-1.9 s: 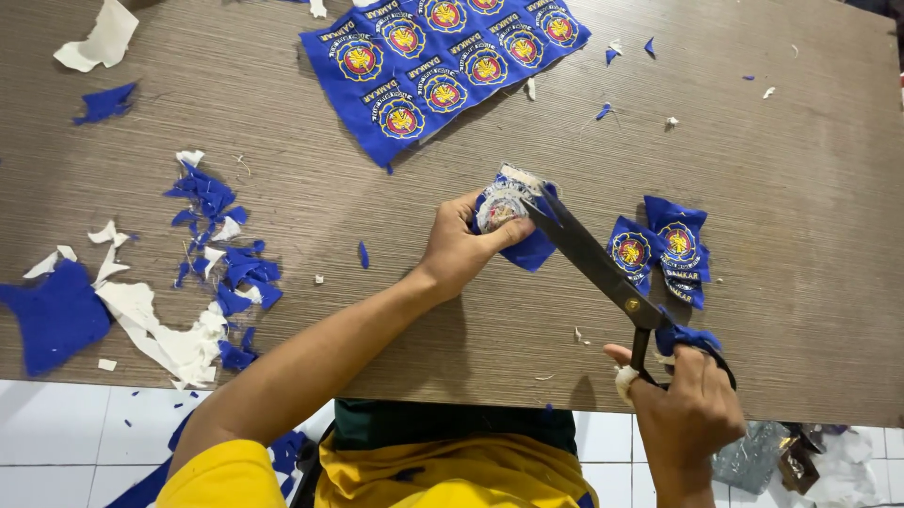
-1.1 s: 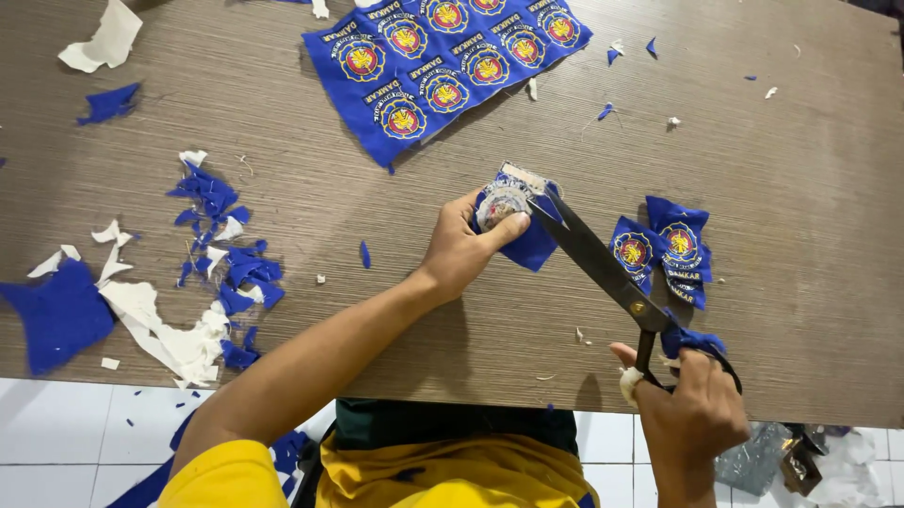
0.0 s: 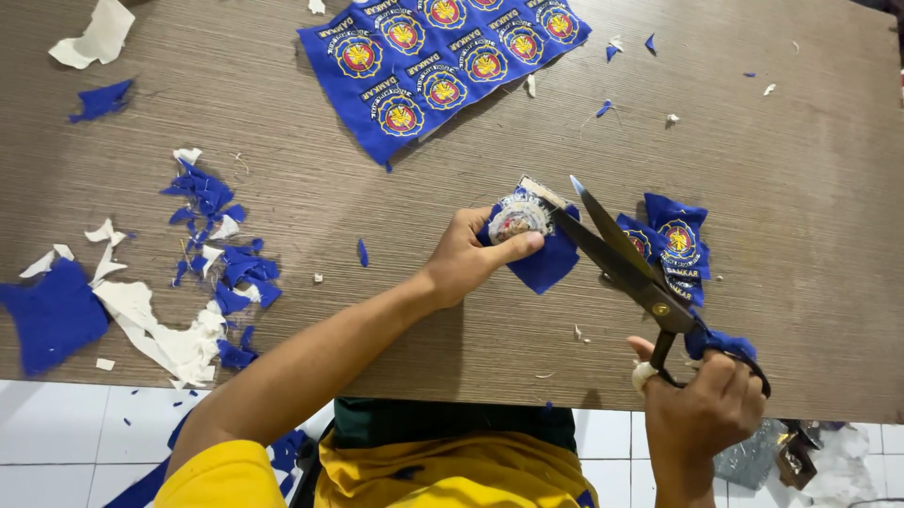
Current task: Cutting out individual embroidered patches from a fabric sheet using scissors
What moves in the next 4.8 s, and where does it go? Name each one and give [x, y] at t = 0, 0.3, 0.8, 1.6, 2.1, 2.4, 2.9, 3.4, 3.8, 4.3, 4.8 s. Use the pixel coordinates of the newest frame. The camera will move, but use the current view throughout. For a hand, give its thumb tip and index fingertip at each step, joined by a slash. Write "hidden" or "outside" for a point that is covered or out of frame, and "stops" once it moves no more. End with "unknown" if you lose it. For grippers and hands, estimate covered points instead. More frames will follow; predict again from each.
large black scissors: [658, 306] [670, 311] [664, 302] [639, 315] [684, 312] [669, 309] [669, 314] [655, 301] [676, 301] [657, 323] [647, 319]
left hand: [539, 241]/[526, 241] [540, 246]/[529, 244] [536, 234]/[537, 215] [533, 236]/[537, 203] [527, 240]/[527, 201] [527, 246]/[532, 201] [528, 241]/[534, 209] [529, 244]/[535, 235] [536, 244]/[542, 204] [530, 232]/[530, 195] [529, 228]/[529, 191]
right hand: [625, 337]/[707, 369] [658, 330]/[721, 371] [633, 373]/[678, 371] [624, 363]/[677, 399] [644, 356]/[716, 386] [641, 353]/[709, 387] [642, 355]/[713, 399] [626, 346]/[694, 378] [645, 365]/[694, 383] [633, 377]/[703, 399] [634, 376]/[681, 396]

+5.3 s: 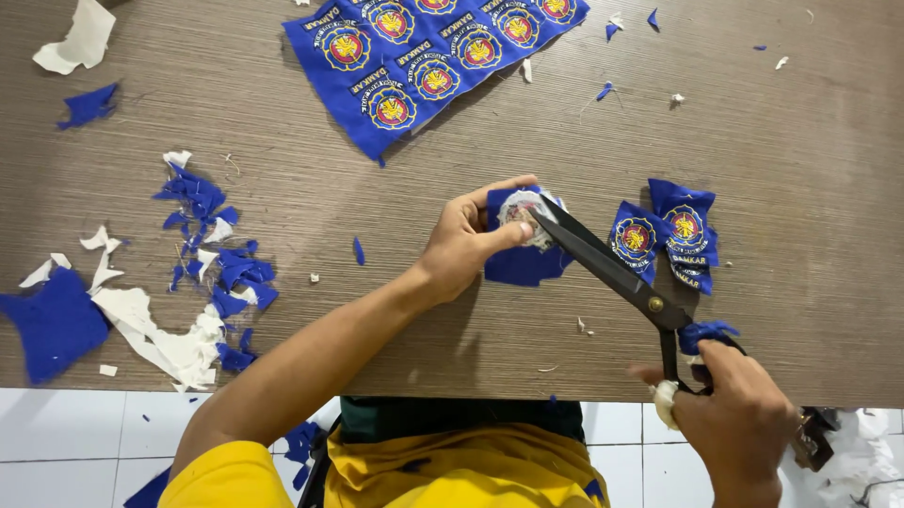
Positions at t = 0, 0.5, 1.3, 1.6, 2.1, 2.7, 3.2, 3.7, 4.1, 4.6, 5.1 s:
large black scissors: [653, 301] [658, 304] [668, 300] [666, 296] [682, 285] [645, 293] [673, 293] [703, 303] [657, 209] [707, 199] [755, 234]
single blue embroidered patch with white backing: [527, 233] [526, 228] [522, 225] [525, 228] [527, 226] [525, 230] [528, 225] [535, 238] [554, 289] [553, 285] [550, 262]
left hand: [531, 232]/[536, 181] [532, 226]/[533, 180] [522, 228]/[524, 183] [525, 233]/[528, 175] [524, 231]/[526, 162] [532, 229]/[537, 175] [527, 222]/[534, 171] [531, 238]/[539, 170] [547, 289]/[565, 199] [551, 285]/[573, 232] [542, 266]/[546, 213]
right hand: [640, 354]/[696, 372] [646, 364]/[700, 362] [633, 367]/[707, 358] [630, 355]/[707, 373] [677, 377]/[671, 354] [619, 344]/[682, 382] [677, 362]/[701, 367] [684, 393]/[692, 359] [582, 293]/[622, 292] [587, 260]/[625, 267] [668, 322]/[675, 309]

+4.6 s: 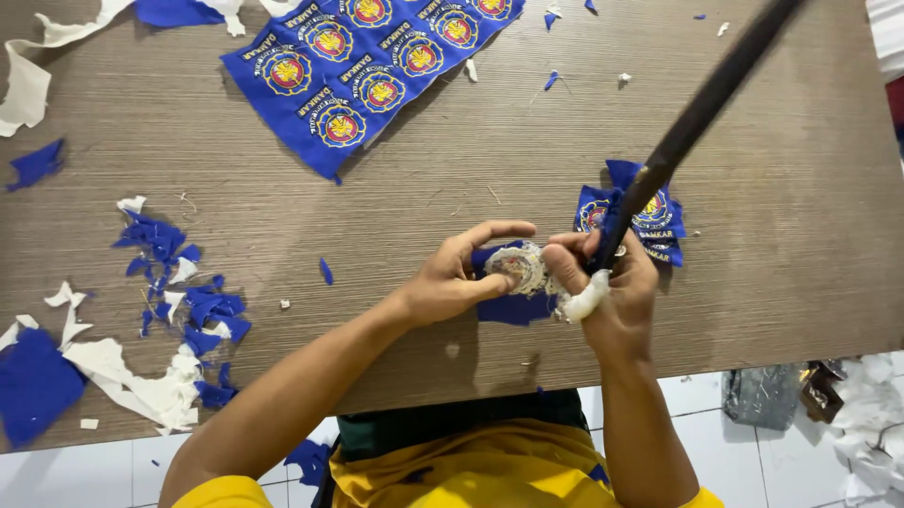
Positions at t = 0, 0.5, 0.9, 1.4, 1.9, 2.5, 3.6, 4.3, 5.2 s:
large black scissors: [651, 176] [704, 204] [619, 194] [708, 202] [586, 333] [547, 344] [592, 323] [574, 420] [609, 485]
single blue embroidered patch with white backing: [517, 279] [514, 256] [518, 268] [509, 268] [489, 239] [473, 238] [466, 220] [507, 290] [534, 358]
left hand: [516, 280]/[531, 224] [505, 262]/[504, 209] [516, 274]/[523, 221] [498, 268]/[503, 242] [491, 229]/[484, 203] [478, 240]/[471, 234] [457, 200]/[456, 187] [505, 333]/[475, 312] [562, 408]/[531, 396]
right hand: [546, 251]/[584, 252] [634, 301]/[639, 288] [564, 270]/[590, 271] [635, 282]/[638, 286] [591, 405]/[589, 400] [549, 424]/[552, 407] [569, 390]/[577, 404] outside/[559, 484] outside

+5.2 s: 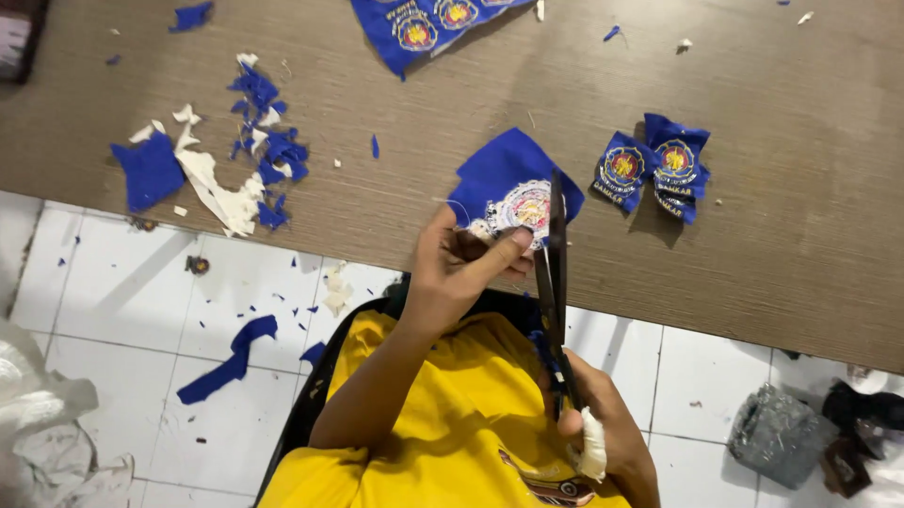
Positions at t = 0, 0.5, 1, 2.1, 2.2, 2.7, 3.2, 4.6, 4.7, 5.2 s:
large black scissors: [554, 332] [555, 331] [555, 323] [564, 318] [566, 317] [542, 328] [529, 315] [521, 309] [522, 309] [515, 313]
single blue embroidered patch with white backing: [514, 193] [524, 198] [530, 192] [475, 189] [482, 184] [469, 168] [456, 186] [456, 200] stops
left hand: [526, 239]/[505, 228] [526, 251]/[507, 224] [497, 237]/[495, 217] [438, 216]/[449, 194] [439, 218]/[448, 197] [452, 215]/[451, 199] [460, 230]/[449, 207] [463, 242]/[437, 197] stops
right hand: [580, 422]/[535, 382] [583, 417]/[551, 396] [588, 400]/[545, 377] [573, 392]/[579, 393] [583, 397]/[576, 392] [574, 409]/[540, 373] [562, 398]/[547, 390] [543, 389]/[557, 394] [541, 389]/[557, 394] [538, 387]/[539, 391]

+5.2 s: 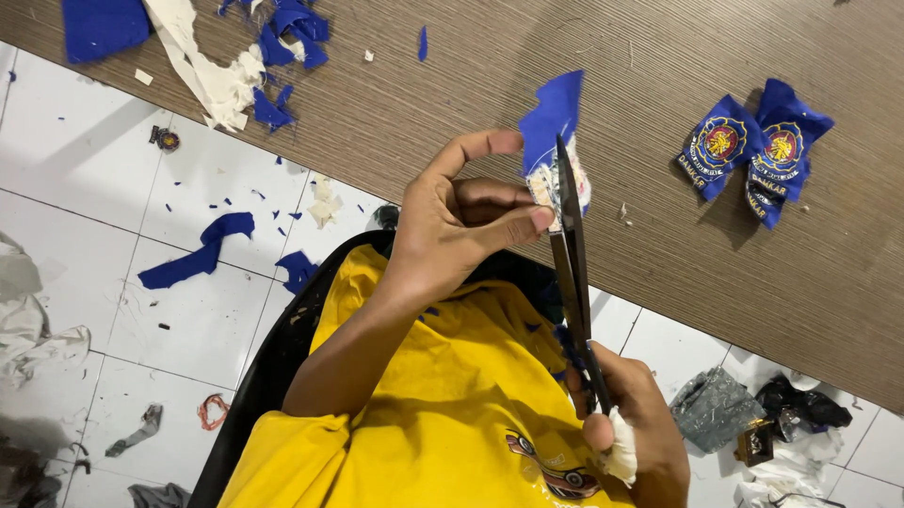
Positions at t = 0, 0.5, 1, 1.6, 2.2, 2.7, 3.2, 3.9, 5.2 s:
single blue embroidered patch with white backing: [555, 152] [561, 155] [547, 142] [547, 139] [534, 137] [538, 141] [558, 143] [587, 164] [533, 160]
left hand: [546, 219]/[520, 146] [550, 222]/[524, 152] [544, 217]/[523, 151] [534, 209]/[532, 195] [536, 205]/[532, 198] [543, 209]/[528, 178] [528, 206]/[533, 165] [537, 227]/[536, 163] [526, 211]/[480, 149]
right hand: [609, 426]/[577, 399] [601, 418]/[570, 388] [601, 424]/[558, 388] [600, 421]/[568, 394] unknown

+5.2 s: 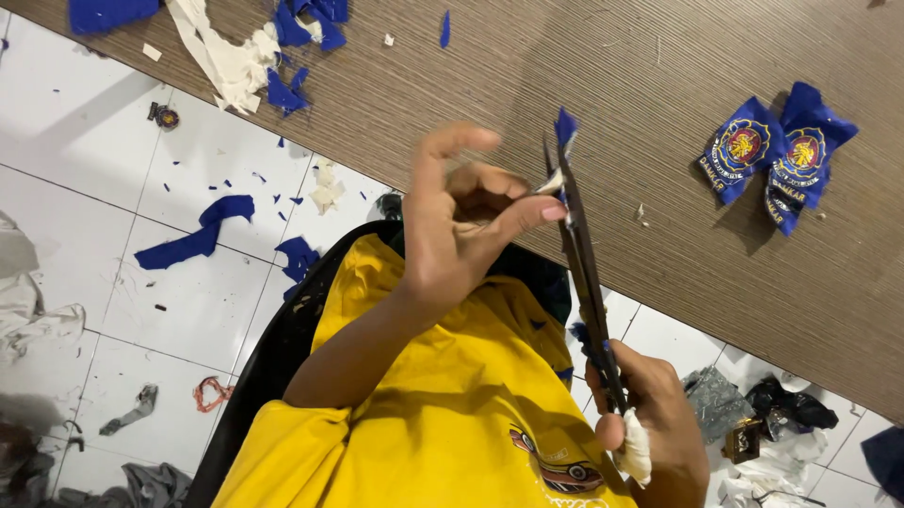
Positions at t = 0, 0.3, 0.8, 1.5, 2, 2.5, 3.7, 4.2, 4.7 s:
large black scissors: [590, 303] [586, 299] [588, 289] [575, 291] [572, 290] [572, 289] [574, 289] stops
single blue embroidered patch with white backing: [564, 158] [552, 158] [567, 148] [585, 153] [582, 147] [579, 147] [576, 148] [566, 149] [584, 143]
left hand: [552, 211]/[509, 145] [556, 217]/[518, 144] [542, 206]/[496, 104] [551, 208]/[505, 144] [553, 207]/[495, 158] [549, 209]/[499, 152] [549, 206]/[504, 149] [539, 206]/[505, 147] [542, 191]/[545, 164]
right hand: [617, 435]/[597, 404] [598, 427]/[593, 389] [541, 382]/[606, 366] [601, 411]/[562, 364] [593, 407]/[551, 357] [593, 407]/[561, 374] [584, 408]/[558, 366] [580, 405]/[570, 373] [594, 412]/[575, 382]

